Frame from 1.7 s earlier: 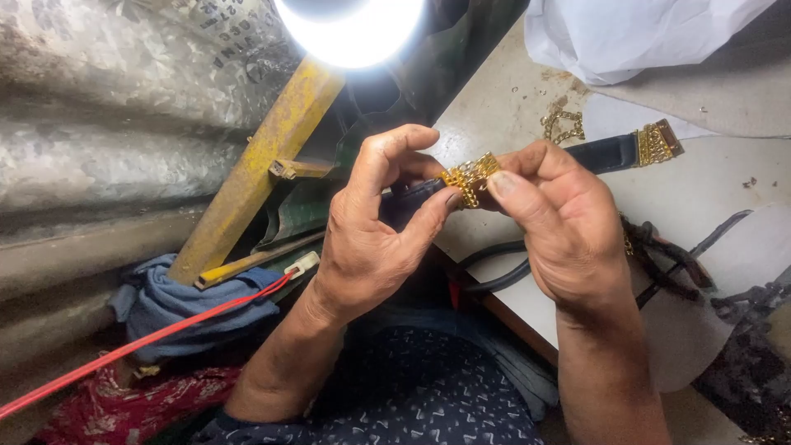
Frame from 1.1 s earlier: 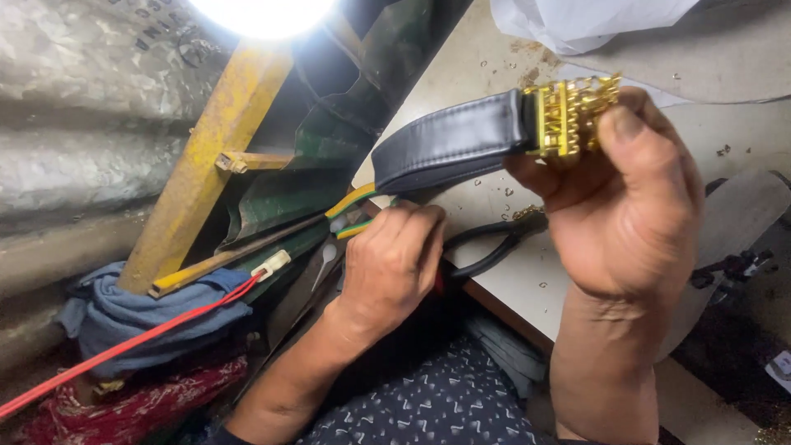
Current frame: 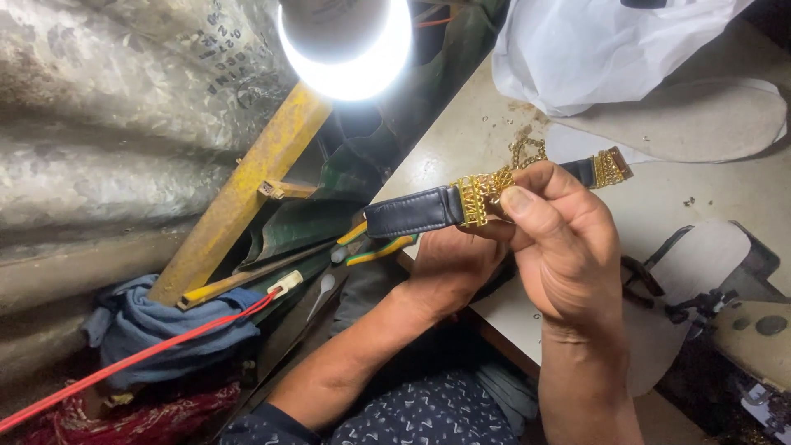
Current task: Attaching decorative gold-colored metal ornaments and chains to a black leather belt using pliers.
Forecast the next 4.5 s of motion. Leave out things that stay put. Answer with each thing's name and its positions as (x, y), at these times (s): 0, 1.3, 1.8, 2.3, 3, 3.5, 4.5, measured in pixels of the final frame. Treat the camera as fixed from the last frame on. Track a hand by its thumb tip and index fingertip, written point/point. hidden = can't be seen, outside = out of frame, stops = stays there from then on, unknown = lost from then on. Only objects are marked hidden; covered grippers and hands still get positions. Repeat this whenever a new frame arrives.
black leather belt with gold chain ends: (414, 213) (432, 204) (421, 200) (413, 200) (409, 204) (412, 205) (434, 199)
left hand: (495, 218)/(493, 231) (437, 239)/(431, 234) (422, 233)/(426, 226) (422, 238)/(409, 226) (427, 241)/(423, 225) (452, 254)/(455, 243) (421, 235)/(409, 198)
right hand: (513, 196)/(514, 187) (474, 208)/(468, 202) (472, 211)/(466, 205) (465, 220)/(458, 213) (468, 222)/(459, 214) (469, 224)/(460, 214) (461, 224)/(451, 215)

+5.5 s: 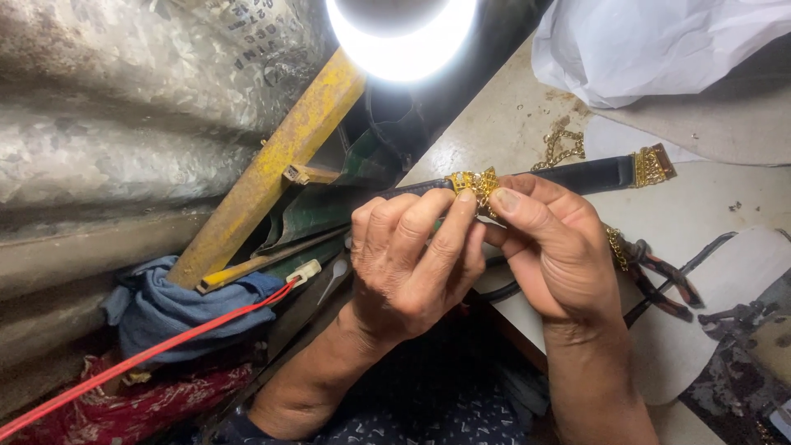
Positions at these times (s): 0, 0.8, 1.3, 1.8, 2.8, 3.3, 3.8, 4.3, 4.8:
black leather belt with gold chain ends: (433, 189) (453, 183) stops
left hand: (479, 226)/(469, 197) (443, 224)/(444, 213) (435, 218)/(437, 206) (437, 221)/(439, 208) (442, 234)/(450, 219) (445, 232)/(452, 216) (448, 233)/(444, 214) (439, 235)/(437, 197) (437, 232)/(434, 193)
right hand: (503, 198)/(496, 188) (483, 209)/(468, 199) (484, 219)/(479, 215) (481, 215)/(471, 205) (486, 215)/(483, 210) (479, 221)/(476, 216) (479, 230)/(470, 224) (479, 222)/(475, 226) (462, 232)/(468, 201)

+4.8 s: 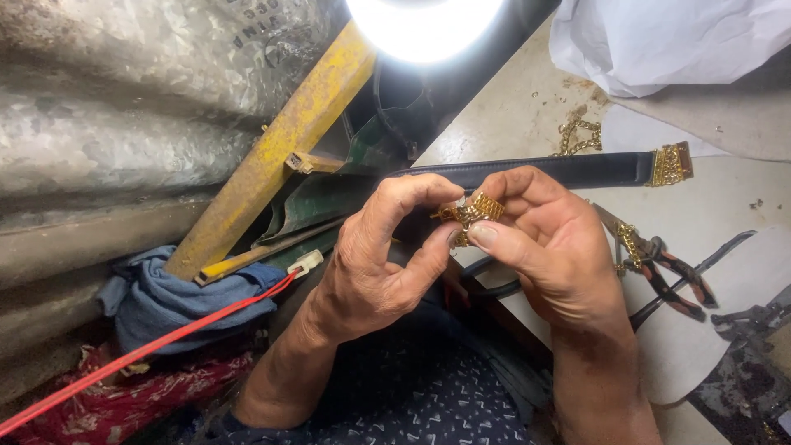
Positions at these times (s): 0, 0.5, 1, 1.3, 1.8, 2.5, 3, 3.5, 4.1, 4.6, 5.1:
left hand: (452, 230)/(450, 189) (456, 227)/(440, 180) (451, 229)/(432, 180) (453, 227)/(423, 168) (455, 219)/(422, 164) (456, 228)/(420, 161) (453, 228)/(423, 155) (453, 228)/(425, 153) (450, 227)/(419, 162) (448, 227)/(415, 164) (442, 226)/(406, 173)
right hand: (477, 230)/(483, 198) (470, 225)/(482, 195) (488, 212)/(481, 214) (483, 209)/(485, 213) (482, 207)/(482, 216) (485, 207)/(485, 210) (476, 212)/(483, 204) (477, 215)/(486, 208) (476, 214)/(487, 208) (472, 214)/(484, 207) (465, 217)/(477, 206)

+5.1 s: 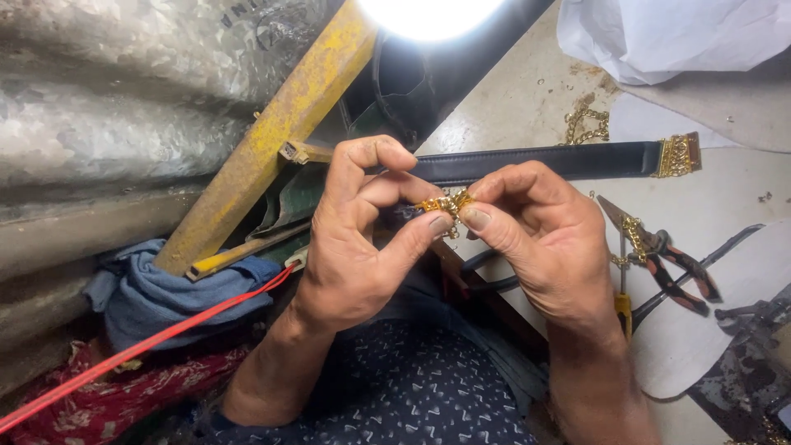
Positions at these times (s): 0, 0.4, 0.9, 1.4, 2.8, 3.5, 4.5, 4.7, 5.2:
left hand: (444, 221)/(406, 165) (438, 211)/(394, 170) (444, 216)/(399, 170) (443, 214)/(399, 173) (446, 212)/(406, 170) (445, 208)/(411, 169) (449, 205)/(411, 167) (454, 210)/(412, 170) (456, 215)/(416, 177)
right hand: (468, 212)/(480, 201) (463, 209)/(469, 202) (465, 208)/(473, 207) (466, 219)/(505, 187) (479, 211)/(496, 187) (485, 199)/(478, 201) (485, 197)/(481, 201) (487, 202)/(483, 199) (480, 201)/(480, 204)

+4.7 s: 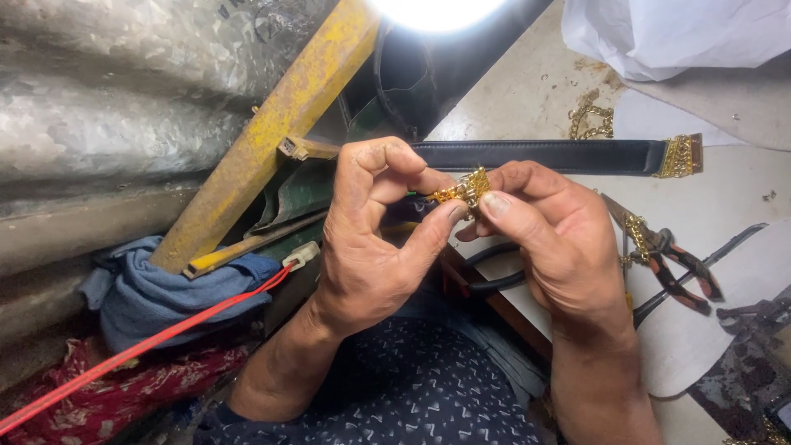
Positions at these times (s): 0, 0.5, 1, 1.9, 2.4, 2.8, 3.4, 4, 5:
black leather belt with gold chain ends: (475, 155) (475, 149) (473, 146) (480, 140) (475, 127) (477, 142) (476, 148) (477, 157) (474, 158)
left hand: (456, 208)/(413, 166) (458, 213)/(418, 174) (455, 208)/(427, 174) (448, 219)/(409, 184) (448, 217)/(407, 203) (440, 218)/(393, 174) (446, 220)/(406, 190) (451, 218)/(416, 182) (446, 224)/(413, 187)
right hand: (489, 199)/(485, 197) (482, 198)/(482, 201) (479, 199)/(486, 204) (476, 204)/(478, 205) (473, 211)/(477, 196) (472, 216)/(471, 199) (482, 213)/(485, 214) (476, 209)/(477, 203) (475, 209)/(473, 218)

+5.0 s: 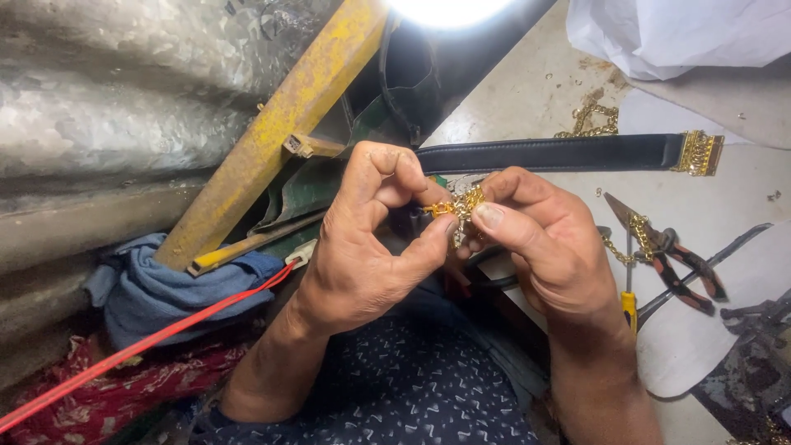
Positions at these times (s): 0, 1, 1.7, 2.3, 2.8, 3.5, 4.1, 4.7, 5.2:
left hand: (451, 223)/(418, 186) (449, 213)/(429, 184) (452, 220)/(428, 204) (447, 208)/(414, 197) (450, 213)/(413, 200) (452, 211)/(411, 200) (458, 210)/(416, 215) (460, 210)/(417, 211) (462, 211)/(422, 215)
right hand: (480, 208)/(478, 217) (484, 206)/(484, 201) (492, 200)/(493, 198) (495, 201)/(497, 198) (493, 198)/(498, 191) (491, 201)/(498, 196) (499, 202)/(504, 195) (486, 215)/(502, 182) (481, 224)/(489, 195)

